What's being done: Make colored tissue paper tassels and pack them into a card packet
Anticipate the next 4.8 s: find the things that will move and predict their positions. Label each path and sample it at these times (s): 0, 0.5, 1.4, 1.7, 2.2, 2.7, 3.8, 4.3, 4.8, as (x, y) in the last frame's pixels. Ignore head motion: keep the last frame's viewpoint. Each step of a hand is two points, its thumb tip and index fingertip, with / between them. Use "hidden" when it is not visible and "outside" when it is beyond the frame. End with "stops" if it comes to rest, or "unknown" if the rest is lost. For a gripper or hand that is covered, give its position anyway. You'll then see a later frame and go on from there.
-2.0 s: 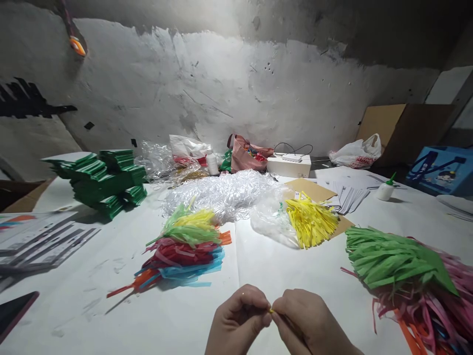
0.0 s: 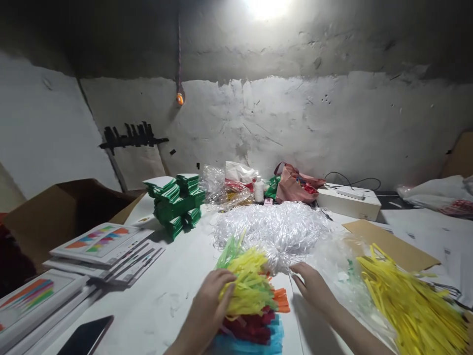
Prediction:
yellow tissue paper tassel: (248, 284) (235, 279) stops
thin white ribbon: hidden hidden hidden hidden hidden hidden hidden (356, 332) outside
left hand: (236, 284)/(239, 283) (282, 259)/(280, 249) (287, 252)/(285, 250) (288, 254)/(286, 251) (287, 255)/(285, 252) (287, 259)/(285, 255) (297, 268)/(297, 257) stops
right hand: (293, 273)/(288, 272) (285, 246)/(285, 248) (291, 257)/(292, 257) (296, 261)/(296, 261) (295, 264)/(296, 265) (293, 259)/(294, 260) unknown

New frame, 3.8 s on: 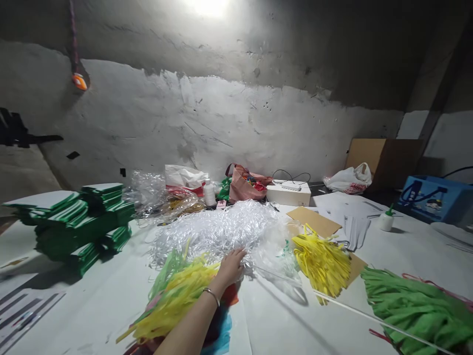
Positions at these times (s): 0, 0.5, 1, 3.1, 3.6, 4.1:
thin white ribbon: hidden (287, 298) (321, 310) outside (335, 341) (340, 336)

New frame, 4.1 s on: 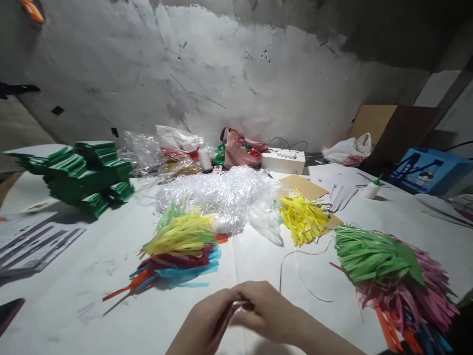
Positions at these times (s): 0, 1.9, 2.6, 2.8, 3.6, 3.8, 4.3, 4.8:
green tissue paper tassel: hidden (218, 250) (254, 327) (257, 326) (255, 328) stops
thin white ribbon: (296, 261) (287, 267) (302, 263) stops
left hand: (235, 307)/(237, 315) (187, 290)/(198, 288) (251, 298)/(251, 304) (255, 301)/(255, 299) (253, 304)/(252, 306) (252, 305)/(252, 306) (247, 305)/(245, 315) (247, 306)/(246, 316)
right hand: (235, 312)/(230, 296) (232, 294)/(226, 280) (248, 293)/(246, 297) (248, 292)/(248, 293) (250, 293)/(249, 301) (249, 292)/(248, 304) (248, 301)/(252, 312) (249, 303)/(256, 315)

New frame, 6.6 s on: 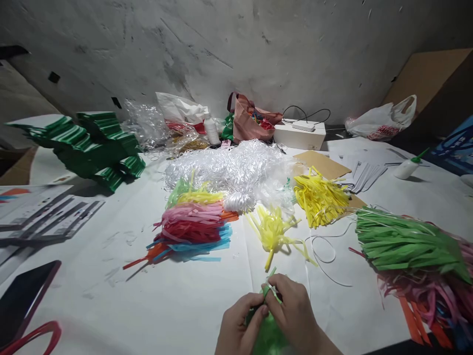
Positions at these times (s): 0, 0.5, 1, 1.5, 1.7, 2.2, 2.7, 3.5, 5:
yellow tissue paper tassel: (272, 231) (272, 231) (272, 231) (272, 231) (272, 231) (272, 231) (272, 231) (280, 246) (272, 312)
green tissue paper tassel: (271, 330) (267, 326) (271, 328) (271, 327) (267, 333) (266, 335) (294, 318) (330, 310) (330, 310)
left hand: (269, 306)/(270, 307) (261, 295)/(264, 286) (262, 304)/(258, 304) (262, 301)/(259, 295) (263, 302)/(261, 299) (266, 315)/(261, 302) (255, 292)/(257, 301) (256, 284)/(255, 270) (265, 305)/(264, 307)
right hand: (267, 289)/(267, 294) (275, 298)/(278, 315) (279, 305)/(271, 293) (277, 296)/(276, 304) (276, 310)/(277, 317) (269, 324)/(264, 309) (313, 287)/(307, 290) (264, 272)/(259, 275) (275, 295)/(267, 284)

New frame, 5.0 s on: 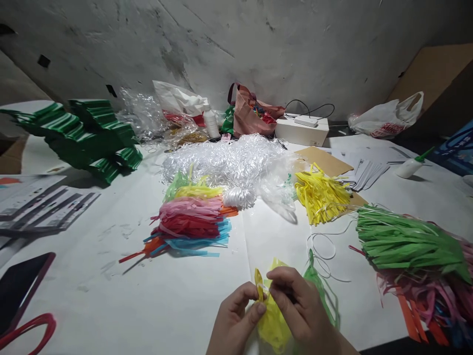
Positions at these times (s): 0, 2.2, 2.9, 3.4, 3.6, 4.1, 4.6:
yellow tissue paper tassel: (272, 311) (307, 277) stops
pink tissue paper tassel: (191, 210) (228, 294) (249, 314) (245, 315) (244, 317) (251, 319) (247, 314)
left hand: (265, 303)/(263, 304) (211, 298)/(216, 298) (247, 282)/(251, 298) (247, 289)/(249, 298) (246, 290)/(249, 298) (250, 296)/(251, 304) (242, 287)/(241, 295)

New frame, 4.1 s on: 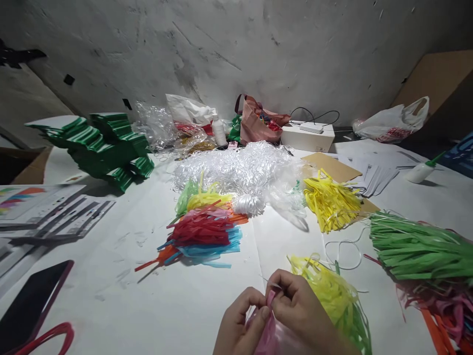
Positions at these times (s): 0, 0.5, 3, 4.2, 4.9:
pink tissue paper tassel: (271, 330) (265, 326) (302, 278) stops
red tissue paper tassel: (202, 228) (202, 228) (258, 284) (268, 327) (263, 320)
left hand: (269, 305)/(269, 314) (260, 297)/(258, 304) (223, 299)/(236, 283) (266, 301)/(272, 309) (254, 292)/(251, 294)
right hand: (266, 303)/(269, 302) (277, 289)/(278, 307) (248, 303)/(239, 311) (265, 299)/(262, 298) (269, 290)/(273, 312)

